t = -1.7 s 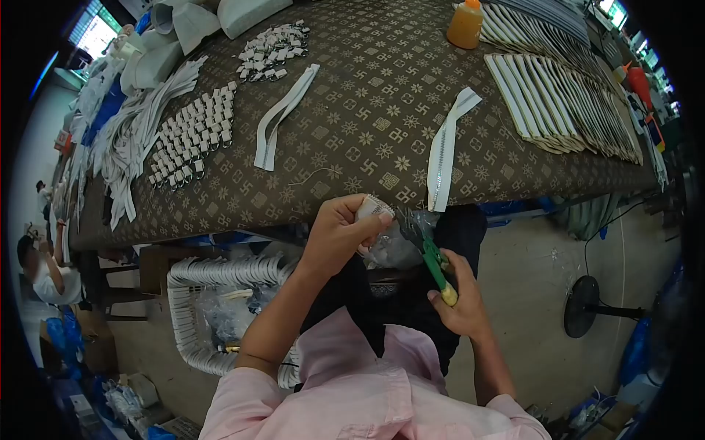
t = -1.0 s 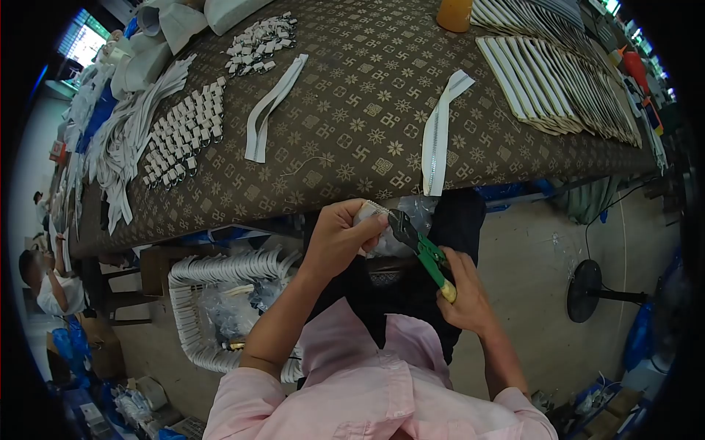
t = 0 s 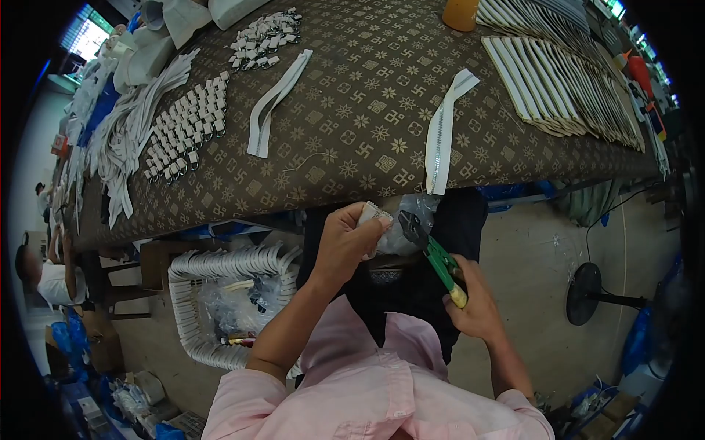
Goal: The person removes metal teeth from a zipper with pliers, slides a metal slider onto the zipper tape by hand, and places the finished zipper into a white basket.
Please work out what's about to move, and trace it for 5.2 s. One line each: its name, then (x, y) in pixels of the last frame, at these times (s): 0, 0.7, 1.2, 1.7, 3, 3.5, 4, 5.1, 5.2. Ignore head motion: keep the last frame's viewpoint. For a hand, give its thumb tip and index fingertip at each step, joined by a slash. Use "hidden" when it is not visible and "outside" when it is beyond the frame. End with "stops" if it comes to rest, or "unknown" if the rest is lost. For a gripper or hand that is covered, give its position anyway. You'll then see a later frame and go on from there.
green-handled pliers: (434, 255) (429, 259) (430, 258) (426, 260) (407, 221) (429, 258) (434, 252) (427, 260) (427, 259)
white zipper with metal teeth: (373, 217) (375, 217) (376, 216) (374, 219) (376, 254) (352, 238) (364, 247) (365, 229) (365, 229)
left hand: (384, 220)/(383, 229) (388, 218)/(386, 229) (388, 218)/(386, 229) (392, 220)/(390, 231) (337, 232)/(372, 200) (351, 220)/(361, 216) (373, 223)/(378, 220) (376, 226)/(381, 233) (375, 227)/(382, 233)
right hand: (452, 298)/(455, 257) (448, 302)/(447, 261) (448, 301)/(446, 262) (436, 313)/(428, 284) (402, 296)/(373, 258) (438, 297)/(437, 250) (474, 279)/(475, 240) (461, 300)/(450, 254) (460, 300)/(449, 254)

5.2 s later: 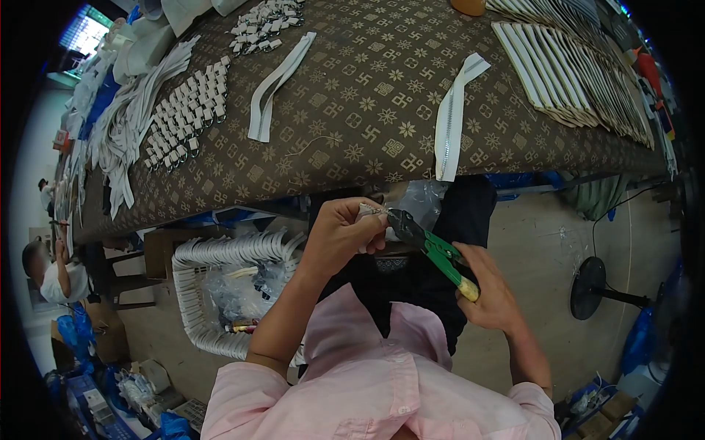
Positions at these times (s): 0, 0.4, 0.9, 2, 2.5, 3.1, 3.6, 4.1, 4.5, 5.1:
green-handled pliers: (435, 249) (434, 251) (434, 252) (445, 239) (443, 245) (541, 124) (535, 112) stops
white zipper with metal teeth: (371, 216) (371, 217) (373, 216) (378, 218) (376, 219) (293, 89) (306, 81) stops
white zipper with metal teeth: (451, 115) (451, 115) (451, 115) (451, 115) (451, 115) (451, 115) (451, 115) (446, 119) (483, 143) (459, 186)
left hand: (381, 214)/(388, 220) (383, 217)/(389, 221) (387, 217)/(392, 224) (388, 213)/(396, 222) (384, 218)/(396, 215) (302, 10)/(299, 29) (328, 31)/(325, 13) (474, 91)/(451, 73) (462, 175)/(480, 154) (454, 187)/(449, 177)
right hand: (467, 291)/(458, 244) (465, 292)/(456, 248) (461, 290)/(453, 253) (471, 282)/(476, 240) (471, 285)/(472, 244) (550, 163)/(573, 132) (552, 142)/(572, 114) (472, 168)/(461, 152) (483, 173)/(482, 164) (456, 195)/(460, 188)

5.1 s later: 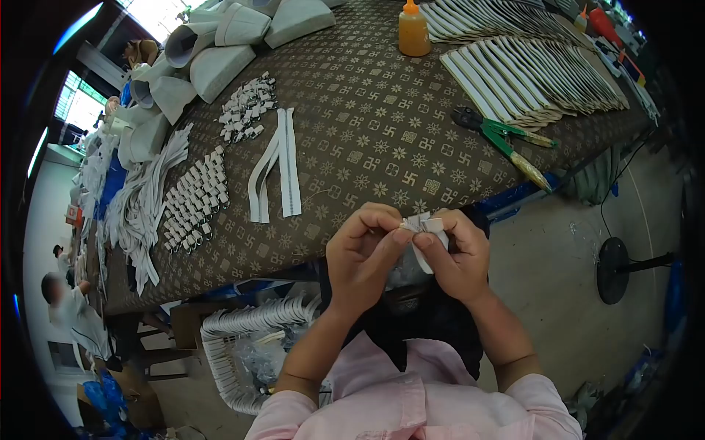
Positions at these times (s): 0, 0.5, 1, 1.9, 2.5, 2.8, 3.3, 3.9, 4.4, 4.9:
white zipper with metal teeth: (423, 231) (408, 235) (400, 244) (380, 247) (379, 269) (381, 273) (386, 274) (393, 267) (394, 268) (388, 281)
left hand: (409, 237)/(402, 229) (374, 234)/(359, 182) (385, 237)/(390, 226) (368, 251)/(372, 235) (367, 272)/(370, 256) (365, 278)/(368, 265) (370, 276)/(370, 270) (378, 264)/(375, 258) (383, 268)/(382, 262) (380, 268)/(376, 270)
right hand: (414, 242)/(418, 235) (398, 243)/(405, 236) (408, 246)/(409, 236) (387, 256)/(384, 248) (386, 272)/(379, 263) (384, 274)/(380, 265) (389, 269)/(388, 262) (396, 257)/(398, 252) (397, 261)/(400, 258) (393, 272)/(396, 263)

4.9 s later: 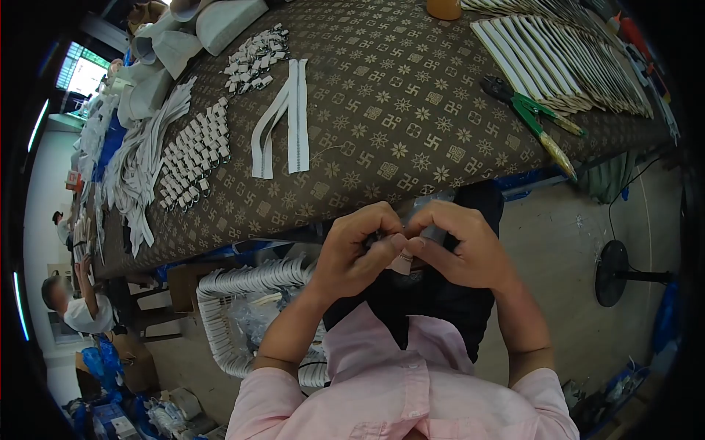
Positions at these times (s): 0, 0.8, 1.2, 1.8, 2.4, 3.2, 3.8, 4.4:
white zipper with metal teeth: (402, 253) (406, 228) (410, 244) (415, 216) (410, 216) (421, 236) (426, 233) (429, 237)
left hand: (397, 239)/(392, 240) (403, 231)/(402, 224) (414, 242)/(410, 236) (411, 218)/(413, 206) (413, 226)/(416, 216) (412, 236)/(417, 222) (417, 229)/(417, 216) (428, 236)/(424, 226)
right hand: (412, 245)/(416, 235) (420, 232)/(424, 225) (428, 237)/(431, 233) (433, 219)/(434, 219) (430, 215)/(431, 211) (437, 237)/(440, 231) (438, 228)/(441, 218) (441, 233)/(448, 226)

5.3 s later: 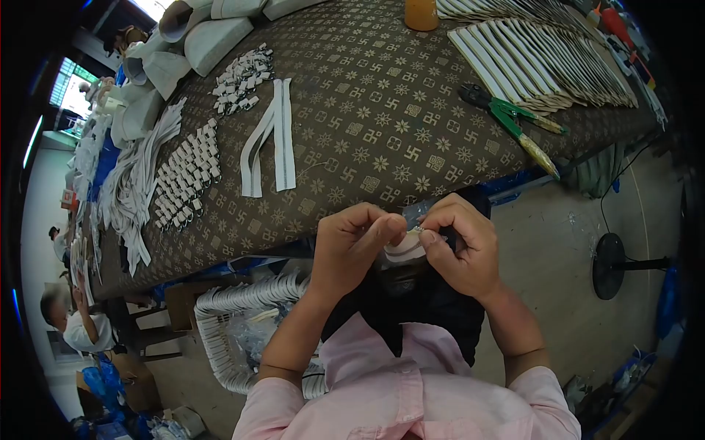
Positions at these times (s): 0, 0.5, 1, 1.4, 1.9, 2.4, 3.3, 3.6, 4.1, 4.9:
green-handled pliers: (504, 114) (504, 114) (504, 114) (508, 127) (520, 126) (559, 149) (436, 245) (437, 246) (434, 246) (434, 251)
white zipper with metal teeth: (407, 244) (420, 255) (405, 238) (374, 224) (379, 226) (377, 235) (354, 228) stops
left hand: (400, 222)/(400, 224) (414, 244)/(411, 238) (414, 250)/(421, 253) (384, 226)/(399, 220) (386, 225)/(402, 231) (385, 230)/(401, 228) (367, 228)/(371, 239) (368, 229)/(372, 242) (367, 230)/(371, 245) (372, 226)/(375, 243)
right hand: (426, 233)/(431, 231) (420, 240)/(425, 230) (488, 150)/(511, 103) (537, 162)/(542, 121) (531, 169)/(530, 131) (515, 193)/(523, 147) (453, 268)/(439, 226) (457, 272)/(442, 228) (456, 271)/(441, 231) (455, 278)/(439, 242)

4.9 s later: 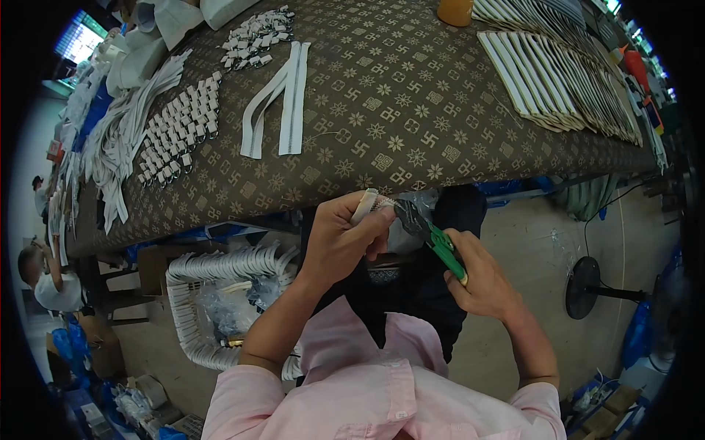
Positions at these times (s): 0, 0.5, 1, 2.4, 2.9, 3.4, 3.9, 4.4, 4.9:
green-handled pliers: (438, 242) (438, 244) (434, 248) (433, 256) (436, 254) (436, 255) (444, 248) (440, 228) (417, 245)
white zipper with metal teeth: (373, 205) (374, 205) (380, 208) (376, 217) (379, 215) (379, 217) (373, 214) (383, 240) (382, 296)
left hand: (389, 205)/(388, 223) (388, 205)/(390, 223) (393, 210)/(392, 224) (389, 217)/(397, 225) (391, 216)/(399, 222) (389, 217)/(398, 224) (386, 211)/(395, 209) (347, 217)/(399, 193) (351, 309)/(405, 227)
right hand: (457, 272)/(447, 233) (455, 271)/(449, 240) (445, 279)/(444, 246) (443, 294)/(441, 255) (447, 287)/(444, 250) (450, 283)/(446, 251) (457, 278)/(459, 244) (404, 264)/(400, 249) (420, 281)/(388, 269)

